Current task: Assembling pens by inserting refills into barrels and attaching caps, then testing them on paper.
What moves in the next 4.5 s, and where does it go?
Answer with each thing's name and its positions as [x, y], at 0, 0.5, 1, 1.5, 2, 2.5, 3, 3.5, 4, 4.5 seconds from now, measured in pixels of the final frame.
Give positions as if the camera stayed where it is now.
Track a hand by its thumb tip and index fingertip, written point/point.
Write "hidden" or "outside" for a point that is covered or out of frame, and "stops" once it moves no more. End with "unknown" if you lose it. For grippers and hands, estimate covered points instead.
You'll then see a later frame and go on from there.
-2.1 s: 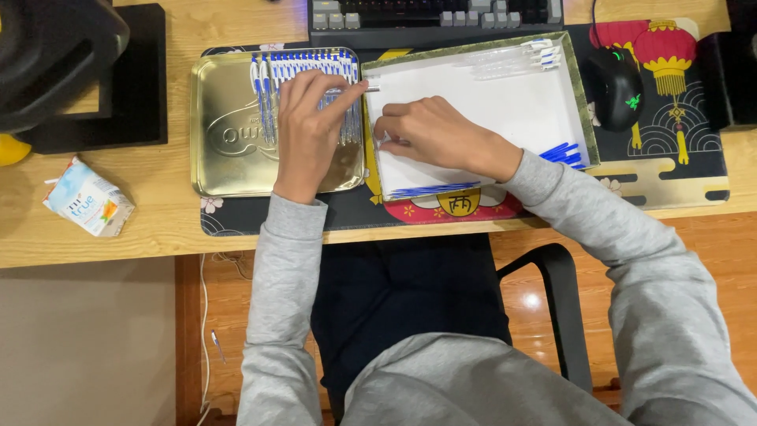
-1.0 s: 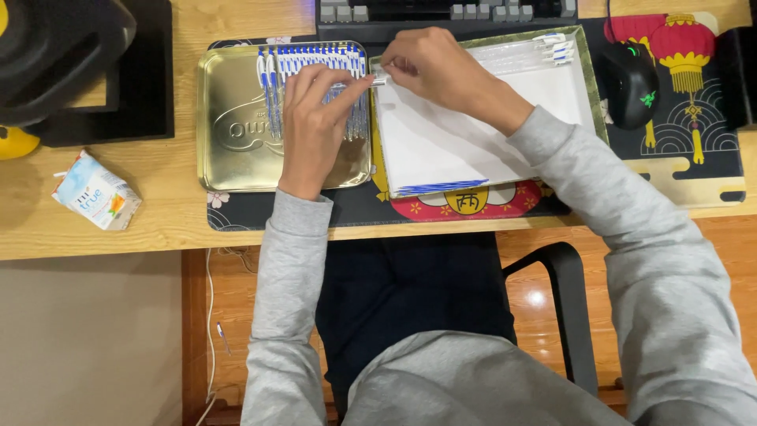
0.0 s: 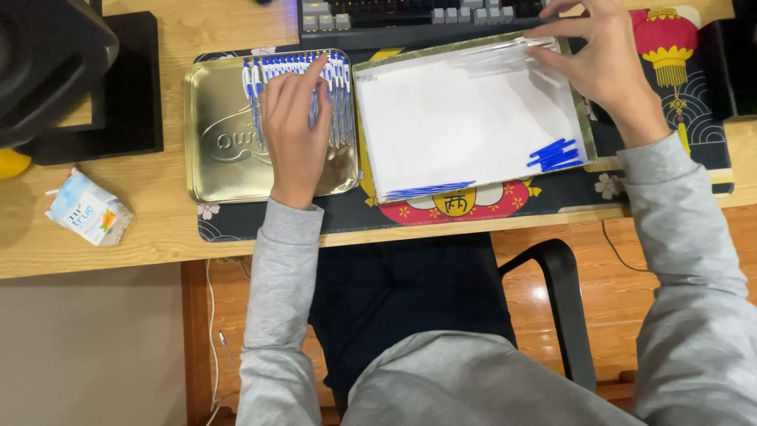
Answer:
clear pen with blue and white clip: [252, 102] [252, 102] [252, 102] [252, 102] [252, 102] [252, 102] [252, 102] [252, 102] [232, 87] [221, 110]
left hand: [322, 86]/[325, 61] [314, 93]/[330, 74] [293, 90]/[295, 74] [243, 98]/[240, 86] [253, 101]/[248, 86] [258, 100]/[253, 85] [261, 93]/[265, 83] [246, 84]/[241, 61] [243, 85]/[250, 91] [238, 107]/[218, 90]
right hand: [528, 45]/[529, 32] [541, 49]/[549, 29] [482, 25]/[479, 21] [458, 44]/[457, 46] [453, 55]/[449, 54] [449, 60]/[441, 62] [449, 63]/[441, 66] [448, 67]/[441, 68] stops

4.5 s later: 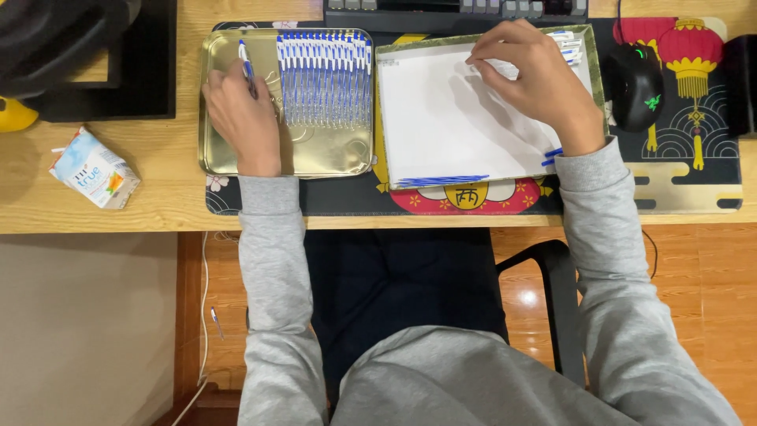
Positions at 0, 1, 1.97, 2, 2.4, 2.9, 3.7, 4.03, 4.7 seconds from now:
clear pen with blue and white clip: [251, 78] [435, 27] [427, 18] [427, 18] [431, 17] [430, 11] [445, 29] [425, 28] [414, 7]
blue pen plunger: [241, 43] [459, 25] [450, 20] [451, 20] [451, 18] [451, 13] [475, 20] [485, 22] [435, 117]
left hand: [258, 80]/[239, 60] [426, 68]/[441, 33] [421, 64]/[432, 27] [422, 65]/[432, 26] [420, 63]/[434, 21] [423, 65]/[434, 21] [413, 65]/[444, 46] [402, 65]/[432, 41] [400, 53]/[422, 29]
right hand: [478, 63]/[470, 61] [429, 94]/[420, 85] [423, 107]/[416, 101] [423, 107]/[416, 101] [419, 110]/[417, 106] [417, 99]/[410, 99] [472, 36]/[468, 52] [507, 17]/[500, 16] [445, 112]/[435, 107]

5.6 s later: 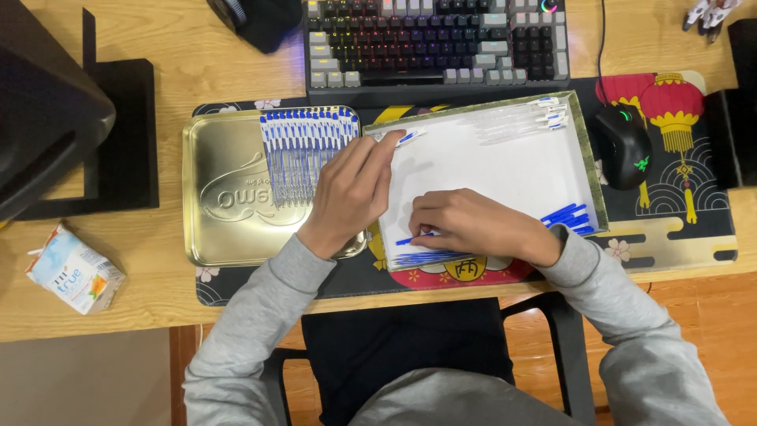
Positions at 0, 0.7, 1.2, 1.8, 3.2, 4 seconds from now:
clear pen with blue and white clip: [399, 142] [400, 142] [400, 141] [401, 140] [404, 146] [401, 167]
blue pen plunger: [413, 239] [410, 254] [410, 254] [516, 193] hidden hidden
left hand: [387, 154]/[405, 134] [387, 154]/[405, 133] [387, 154]/[405, 134] [380, 152]/[401, 133] [387, 154]/[404, 139] [395, 174]/[416, 173]
right hand: [415, 244]/[416, 234] [413, 263]/[414, 252] [414, 259]/[412, 251] [517, 204]/[505, 190] [538, 201]/[529, 187] [432, 182]/[431, 175]

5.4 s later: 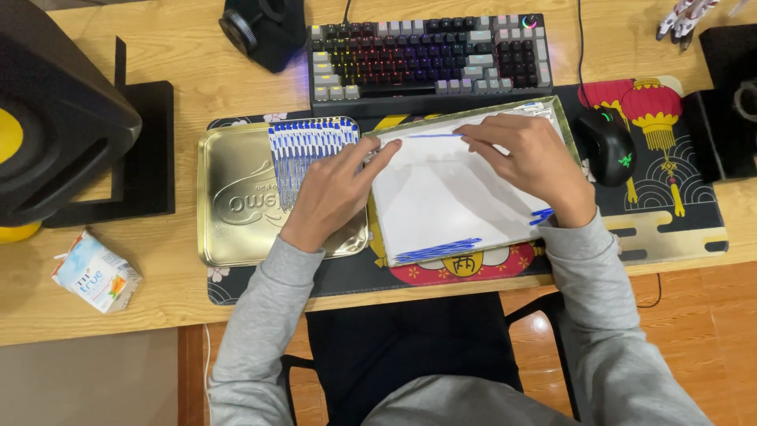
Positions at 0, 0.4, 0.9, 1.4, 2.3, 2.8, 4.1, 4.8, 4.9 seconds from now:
clear pen with blue and white clip: [369, 155] [356, 154] [353, 149] [355, 148] [364, 156] [398, 183] [346, 134] [377, 152] [385, 158]
thin blue ink refill: [435, 136] [427, 191] [424, 248] [422, 251] [427, 237] stops
left hand: [367, 163]/[396, 148] [365, 156]/[390, 140] [364, 154]/[385, 138] [366, 156]/[385, 139] [372, 164]/[394, 151] [396, 186]/[418, 183] [347, 133]/[356, 117] [378, 156]/[383, 119] [388, 165]/[396, 130]
right hand: [468, 140]/[457, 133] [438, 197]/[428, 187] [416, 262]/[402, 254] [416, 267]/[401, 264] [414, 227]/[406, 219] [419, 197]/[408, 180] [383, 138]/[382, 134] [393, 161]/[378, 146] [398, 162]/[386, 151]

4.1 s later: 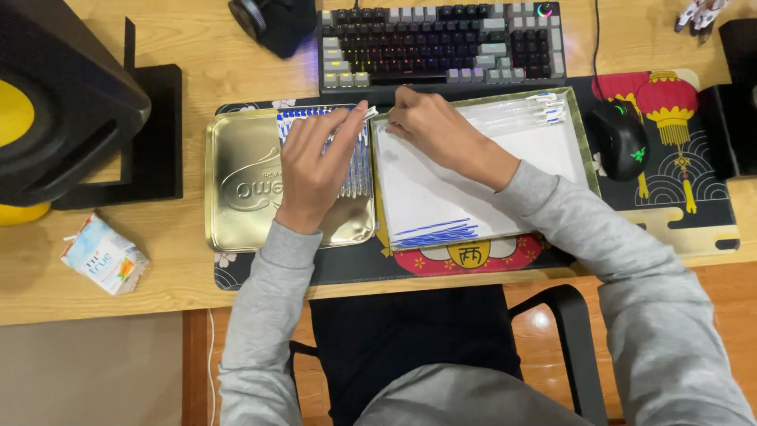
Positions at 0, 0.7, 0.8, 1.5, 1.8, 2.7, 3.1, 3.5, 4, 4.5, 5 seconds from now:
clear pen with blue and white clip: [357, 121] [388, 140] [396, 146] [508, 116] [518, 115] hidden hidden hidden hidden hidden hidden
left hand: [358, 120]/[368, 103] [388, 144]/[395, 106] [398, 154]/[408, 117] [381, 137]/[394, 106] [376, 137]/[395, 108] [370, 133]/[391, 107] [368, 134]/[388, 107] [367, 134]/[390, 110] [366, 134]/[386, 117] [365, 134]/[385, 118] [349, 127]/[367, 111]
right hand: [393, 126]/[391, 122] [403, 149]/[389, 133] [409, 150]/[397, 139] [542, 117]/[539, 103] [552, 113]/[554, 100] [550, 126]/[552, 118] [544, 133]/[547, 124] [535, 138]/[538, 134] [547, 135]/[552, 130] [550, 132]/[557, 126] [553, 125]/[558, 120]

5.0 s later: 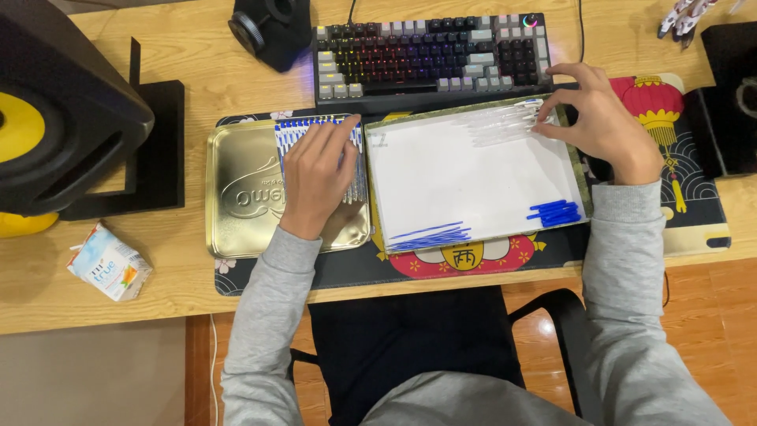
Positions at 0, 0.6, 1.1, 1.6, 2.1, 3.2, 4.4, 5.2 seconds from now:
clear pen with blue and white clip: hidden hidden hidden [277, 154] [259, 139] [359, 140] [362, 142] [376, 139]
left hand: [340, 134]/[356, 119] [272, 134]/[264, 127] [279, 141]/[272, 137] [275, 145]/[271, 143] [260, 132]/[250, 134] [362, 138]/[370, 122] [367, 142]/[369, 127] [370, 145]/[377, 130]
right hand: [538, 129]/[542, 124] [539, 113]/[544, 117] [532, 105]/[529, 102] [527, 106]/[522, 97] [552, 84]/[541, 81] [374, 179]/[388, 182] [374, 180]/[392, 188] [399, 132]/[398, 146]

